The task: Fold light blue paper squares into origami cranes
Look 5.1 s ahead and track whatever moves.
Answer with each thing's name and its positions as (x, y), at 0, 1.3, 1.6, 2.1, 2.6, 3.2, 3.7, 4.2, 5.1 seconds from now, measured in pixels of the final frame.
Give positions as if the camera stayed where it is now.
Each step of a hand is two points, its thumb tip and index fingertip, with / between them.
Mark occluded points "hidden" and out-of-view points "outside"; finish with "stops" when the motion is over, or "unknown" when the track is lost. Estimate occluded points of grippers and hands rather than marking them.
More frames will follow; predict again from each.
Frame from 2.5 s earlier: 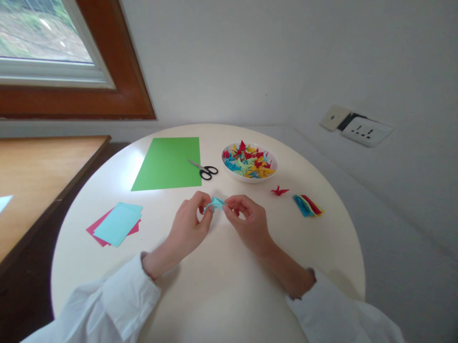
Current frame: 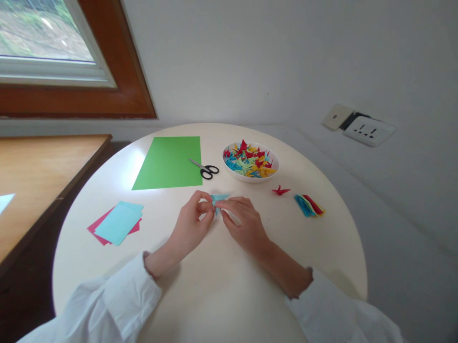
left hand: (215, 210)/(211, 204) (216, 212)/(215, 206) (216, 212)/(215, 206) (222, 209)/(222, 209) (223, 208)/(218, 211) (220, 204)/(214, 210) (222, 208)/(213, 219) (220, 206)/(218, 216) (218, 204)/(220, 209)
right hand: (224, 209)/(215, 207) (223, 214)/(224, 214) (226, 212)/(226, 212) (225, 213)/(223, 215) (221, 212)/(221, 213) (218, 213)/(224, 206) (224, 207)/(228, 197) (219, 210)/(223, 217) (221, 208)/(226, 217)

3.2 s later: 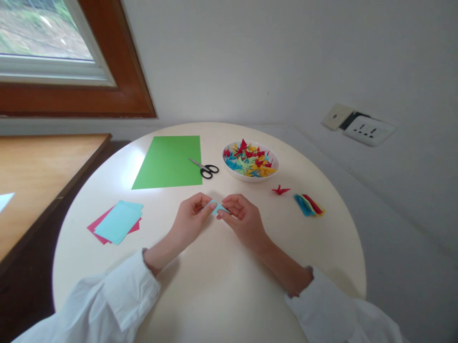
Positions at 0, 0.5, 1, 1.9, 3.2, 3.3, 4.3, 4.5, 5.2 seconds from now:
left hand: (219, 203)/(214, 209) (222, 207)/(212, 218) (220, 205)/(218, 215) (218, 203)/(220, 208) stops
right hand: (218, 213)/(224, 205) (223, 206)/(228, 196) (218, 209)/(223, 217) (221, 208)/(225, 216) (221, 208)/(228, 216) (221, 208)/(228, 216) (218, 214)/(223, 220) (218, 215)/(222, 219) (226, 205)/(223, 203)

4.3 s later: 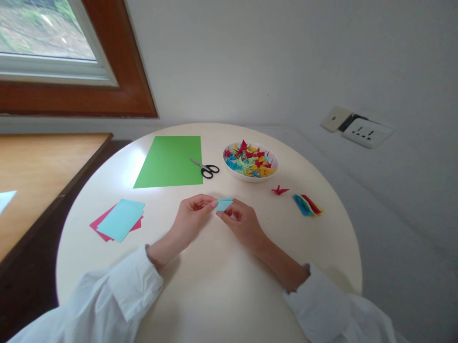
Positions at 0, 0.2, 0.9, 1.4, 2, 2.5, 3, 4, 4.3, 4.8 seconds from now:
left hand: (219, 204)/(218, 205) (218, 203)/(218, 205) (218, 204)/(218, 206) (216, 201)/(215, 203) (223, 209)/(223, 209) (218, 205)/(220, 208) (217, 207)/(221, 211) (218, 209)/(219, 219) (219, 206)/(221, 203) (218, 209)/(221, 208)
right hand: (218, 213)/(223, 218) (218, 213)/(222, 218) (226, 204)/(223, 202) (229, 201)/(225, 205) (230, 201)/(226, 204) (227, 203)/(224, 206) (226, 204)/(224, 208) (226, 204)/(223, 200) (226, 203)/(226, 196) (228, 201)/(226, 198)

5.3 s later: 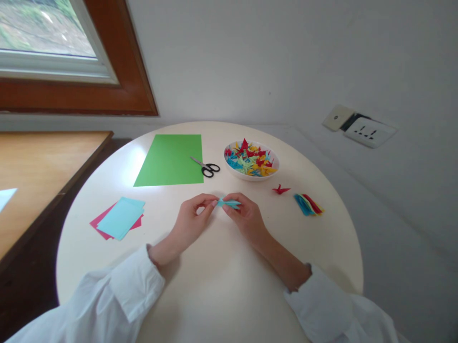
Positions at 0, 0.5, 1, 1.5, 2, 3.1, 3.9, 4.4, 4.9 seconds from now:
left hand: (217, 202)/(219, 203) (217, 206)/(221, 207) (222, 206)/(219, 209) (221, 208)/(220, 212) (217, 209)/(220, 212) (217, 209)/(220, 210) (217, 212)/(222, 208) (228, 209)/(225, 220) (224, 210)/(223, 218)

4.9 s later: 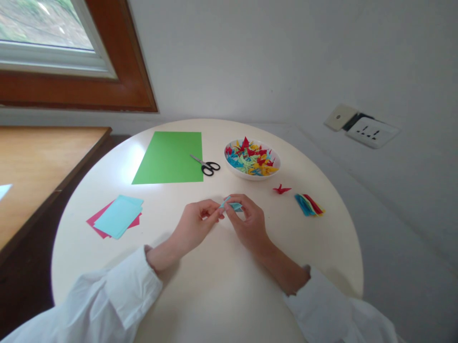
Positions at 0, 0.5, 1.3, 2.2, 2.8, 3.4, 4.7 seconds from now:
light blue origami crane: (229, 205) (228, 205) (225, 204) (220, 206) (219, 203) (219, 207) (214, 206)
left hand: (224, 210)/(223, 218) (224, 210)/(223, 217) (220, 210)/(214, 220) (217, 211)/(210, 220) (216, 206)/(209, 213) (220, 208)/(220, 204) (216, 205)/(215, 204)

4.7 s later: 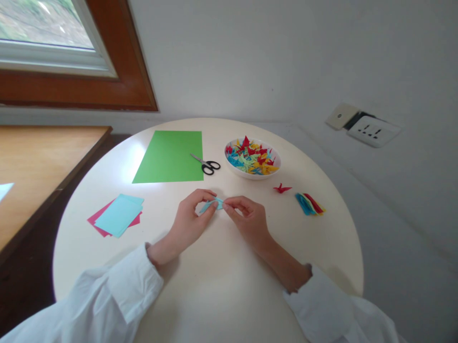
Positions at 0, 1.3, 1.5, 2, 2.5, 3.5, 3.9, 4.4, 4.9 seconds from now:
right hand: (224, 205)/(223, 206) (221, 209)/(223, 211) (221, 210)/(223, 212) (221, 210)/(224, 212) (221, 210)/(224, 212) (222, 206)/(229, 200) stops

